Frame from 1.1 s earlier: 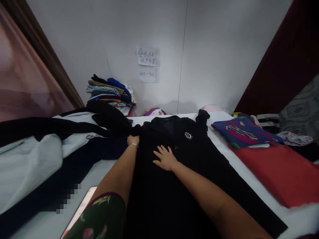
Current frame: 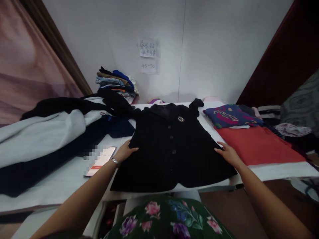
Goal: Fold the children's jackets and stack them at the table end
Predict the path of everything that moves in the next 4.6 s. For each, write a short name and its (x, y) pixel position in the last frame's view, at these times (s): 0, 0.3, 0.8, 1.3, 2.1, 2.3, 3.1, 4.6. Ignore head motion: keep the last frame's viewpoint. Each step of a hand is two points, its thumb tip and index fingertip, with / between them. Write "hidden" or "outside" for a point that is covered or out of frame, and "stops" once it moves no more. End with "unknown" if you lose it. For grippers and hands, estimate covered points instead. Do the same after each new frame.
left hand: (139, 148)/(135, 142) (141, 155)/(138, 147) (167, 184)/(166, 183) (171, 175)/(171, 176) (178, 153)/(177, 142) (178, 151)/(176, 142) unknown
right hand: (215, 149)/(216, 143) (216, 153)/(216, 146) (189, 188)/(181, 178) (186, 189)/(179, 179) (188, 163)/(183, 157) (197, 127)/(194, 126) unknown

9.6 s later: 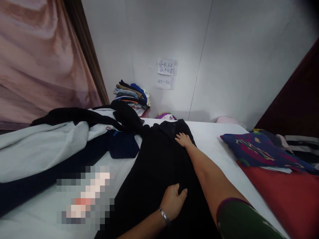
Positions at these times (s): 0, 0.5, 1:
black buttoned jacket with chest badge: (162, 181) (166, 181) (168, 189)
right hand: (175, 138)/(177, 135) (180, 139)/(182, 135) (187, 148)/(189, 141)

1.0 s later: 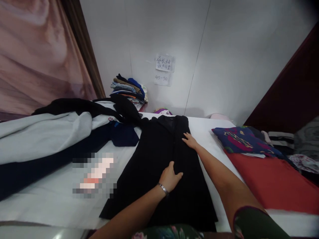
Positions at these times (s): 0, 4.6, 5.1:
black buttoned jacket with chest badge: (164, 171) (184, 150) (180, 154)
left hand: (182, 173)/(177, 164) (131, 152)/(133, 150) (120, 164)/(128, 159)
right hand: (182, 138)/(184, 133) (236, 174)/(239, 168) (244, 190)/(258, 180)

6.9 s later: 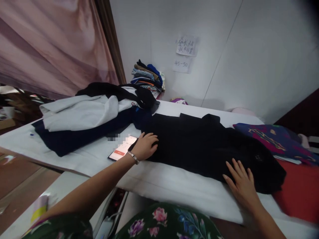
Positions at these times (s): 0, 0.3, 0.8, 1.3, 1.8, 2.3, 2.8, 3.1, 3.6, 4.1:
left hand: (157, 146)/(160, 143) (173, 150)/(170, 140) (171, 149)/(169, 140) (176, 148)/(173, 138) (175, 146)/(171, 137) (176, 147)/(172, 138) (175, 147)/(172, 137) (174, 146)/(171, 137) (177, 146)/(174, 137) (177, 146)/(174, 138)
right hand: (224, 176)/(224, 162) (215, 168)/(215, 155) (212, 165)/(212, 153) (211, 163)/(212, 151) (203, 161)/(203, 150) (206, 163)/(207, 152) (228, 164)/(228, 156) (228, 165)/(229, 157) (210, 161)/(209, 150) (212, 150)/(211, 141)

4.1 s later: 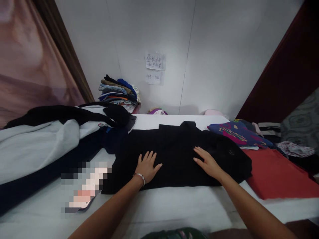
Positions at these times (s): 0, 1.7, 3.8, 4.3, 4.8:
black buttoned jacket with chest badge: (177, 157) (184, 156) (190, 166) (180, 165) (179, 164)
left hand: (161, 164)/(157, 154) (161, 161)/(156, 154) (127, 165)/(132, 161) (127, 164)/(134, 156) (127, 162)/(132, 157)
right hand: (195, 158)/(192, 149) (203, 133)/(203, 127) unknown

